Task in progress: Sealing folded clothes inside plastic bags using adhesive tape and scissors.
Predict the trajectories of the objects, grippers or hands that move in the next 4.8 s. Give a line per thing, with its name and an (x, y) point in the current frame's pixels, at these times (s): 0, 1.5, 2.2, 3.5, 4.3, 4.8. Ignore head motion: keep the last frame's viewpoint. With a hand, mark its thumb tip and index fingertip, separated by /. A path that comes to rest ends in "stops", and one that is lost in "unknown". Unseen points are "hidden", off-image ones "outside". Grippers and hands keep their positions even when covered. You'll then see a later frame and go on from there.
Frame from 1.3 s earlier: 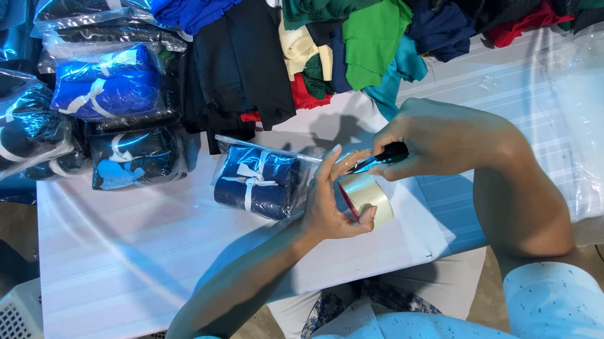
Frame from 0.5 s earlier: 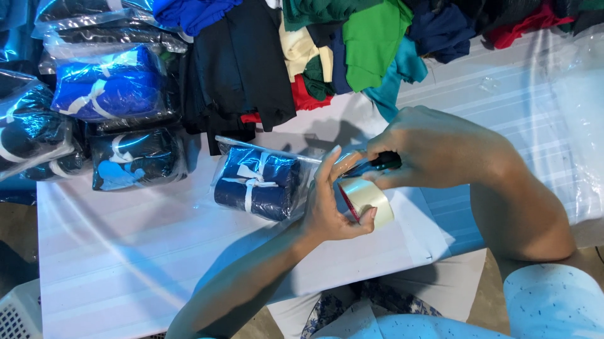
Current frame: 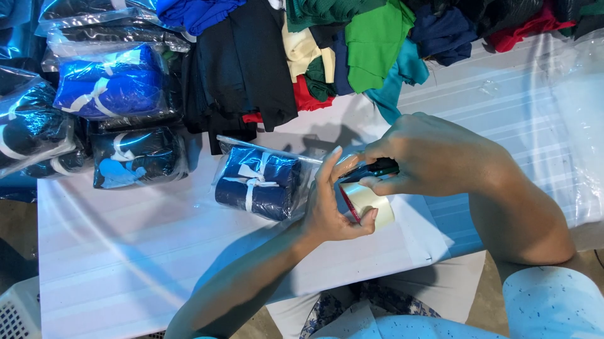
clear tape roll: (366, 203) (419, 175) (463, 161) stops
black thread snips: (374, 169) (437, 172) (475, 166) stops
plastic bag of navy folded clothes: (260, 181) (260, 181) (260, 181) (291, 167) stops
left hand: (374, 212)/(339, 153) (387, 230)/(361, 205) (221, 167)/(200, 159) (224, 167)/(196, 146) (215, 171)/(202, 151) (222, 172)/(213, 151)
right hand: (366, 187)/(377, 178) (424, 217)/(429, 153) (442, 165)/(477, 117) (351, 140)/(339, 134) (344, 136)/(332, 130) (347, 131)/(339, 124)

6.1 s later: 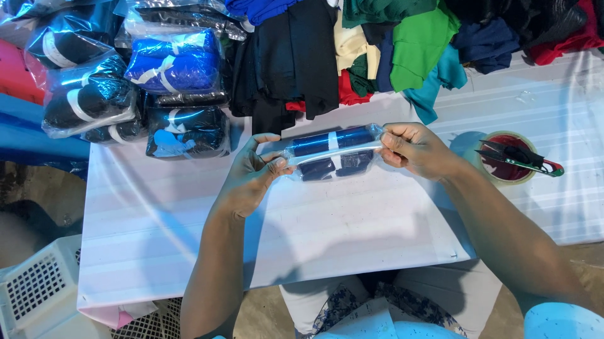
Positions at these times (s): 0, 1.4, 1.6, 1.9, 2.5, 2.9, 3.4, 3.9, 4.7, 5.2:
plastic bag of navy folded clothes: (333, 153) (332, 149) (331, 149) (333, 149) (337, 145) (338, 145) (323, 148) (330, 146) (335, 176) (337, 169)
left hand: (283, 160)/(278, 138) (283, 145)/(262, 129) (288, 150)/(267, 133) (308, 158)/(261, 135) (280, 160)/(264, 137) (287, 164)/(269, 138) (292, 157)/(255, 138) (280, 155)/(267, 141) (296, 171)/(296, 148) (326, 166)/(293, 132)
right hand: (381, 134)/(391, 156) (380, 141)/(374, 152) (379, 140)/(371, 144) (375, 144)/(378, 125) (382, 123)/(367, 107) (377, 138)/(366, 105) (346, 187)/(366, 125) (348, 174)/(381, 110) (364, 164)/(369, 100) (368, 176)/(349, 132)

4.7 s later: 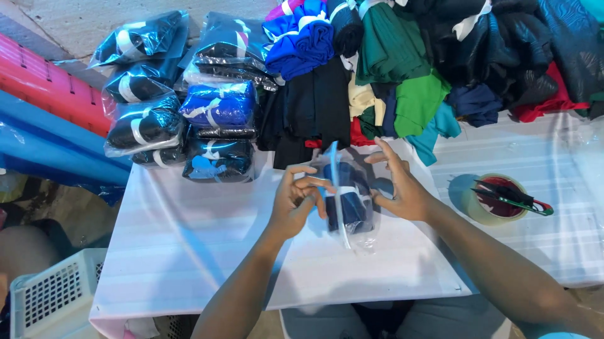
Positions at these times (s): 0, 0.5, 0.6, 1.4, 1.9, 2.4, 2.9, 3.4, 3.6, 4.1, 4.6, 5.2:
plastic bag of navy folded clothes: (347, 199) (351, 192) (355, 194) (340, 180) (354, 180) (355, 181) (355, 185) (355, 183) (357, 183) (355, 187) (349, 186) (347, 191)
left hand: (314, 193)/(316, 172) (341, 188)/(314, 159) (346, 192)/(321, 161) (330, 176)/(287, 153) (346, 185)/(313, 154) (348, 189)/(334, 167) (346, 190)/(332, 167) (346, 187)/(335, 173) (339, 185)/(330, 163) (356, 200)/(341, 168) (338, 189)/(338, 175) (315, 175)/(331, 158)
right hand: (373, 193)/(378, 138) (376, 201)/(360, 164) (376, 197)/(360, 165) (389, 175)/(374, 155) (366, 192)/(373, 145) (374, 181)/(369, 155) (381, 170)/(374, 166) (387, 165)/(377, 170) (418, 162)/(380, 159) (385, 179)/(364, 162) (380, 193)/(378, 170) (391, 172)/(385, 191)

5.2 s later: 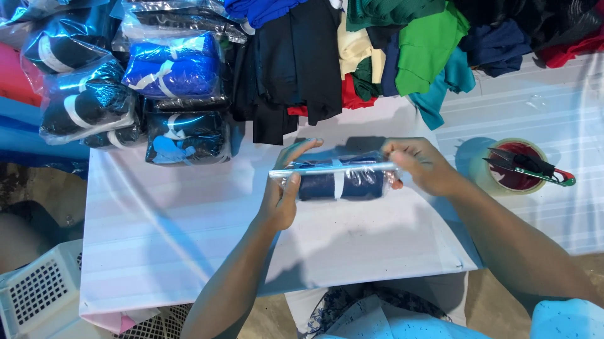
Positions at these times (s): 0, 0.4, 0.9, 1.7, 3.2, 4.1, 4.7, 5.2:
left hand: (297, 168)/(316, 140) (293, 166)/(314, 136) (277, 159)/(297, 131) (301, 161)/(301, 134) (309, 181)/(299, 132) (290, 162)/(308, 162) (278, 158)/(301, 159) (269, 157)/(283, 141)
right hand: (390, 150)/(383, 169) (377, 169)/(382, 191) (396, 145)/(383, 191) (434, 152)/(381, 125) (397, 160)/(371, 122) (399, 145)/(361, 148) (366, 187)/(369, 136) (374, 165)/(389, 186)

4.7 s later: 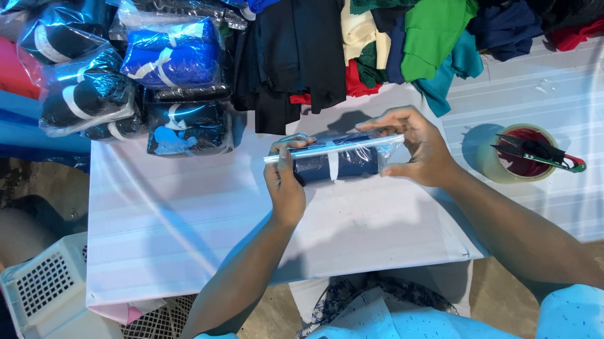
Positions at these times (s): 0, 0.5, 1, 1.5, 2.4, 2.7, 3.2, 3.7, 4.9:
plastic bag of navy folded clothes: (334, 158) (335, 161) (336, 155) (335, 163) (332, 168) (326, 160) (331, 153) (332, 145) (354, 141)
left hand: (280, 148)/(304, 149) (271, 147)/(285, 131) (274, 140)/(279, 130) (282, 150)/(292, 136) (293, 148)/(276, 131) (284, 146)/(245, 133) (301, 149)/(248, 128) (304, 159)/(270, 140) (317, 170)/(269, 135)
right hand: (370, 176)/(372, 124) (378, 154)/(393, 175) (393, 131)/(390, 158) (389, 153)/(390, 173) (380, 183)/(380, 200) (380, 169)/(373, 189) (385, 144)/(379, 164) (383, 130)/(376, 140) (381, 150)/(401, 99)

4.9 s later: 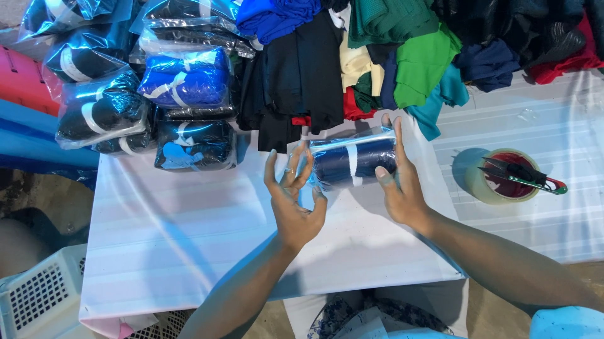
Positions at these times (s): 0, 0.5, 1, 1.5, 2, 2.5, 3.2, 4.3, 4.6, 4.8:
plastic bag of navy folded clothes: (353, 159) (347, 161) (348, 161) (349, 164) (374, 151) (372, 151) (372, 156) (377, 151) (380, 152) (383, 153)
left hand: (318, 185)/(275, 151) (309, 176)/(267, 152) (310, 174)/(268, 152) (300, 169)/(280, 139) (403, 149)/(399, 92) (396, 151)/(396, 97) (402, 163)/(422, 133) (403, 166)/(421, 124) (410, 165)/(437, 132) (410, 176)/(428, 134)
right hand: (378, 167)/(396, 122) (362, 170)/(390, 120) (359, 166)/(391, 116) (368, 167)/(391, 122) (377, 174)/(409, 112) (420, 123)/(398, 98) (427, 130)/(411, 128) (437, 137)/(428, 117) (444, 129)/(430, 113) (443, 133)/(432, 120)

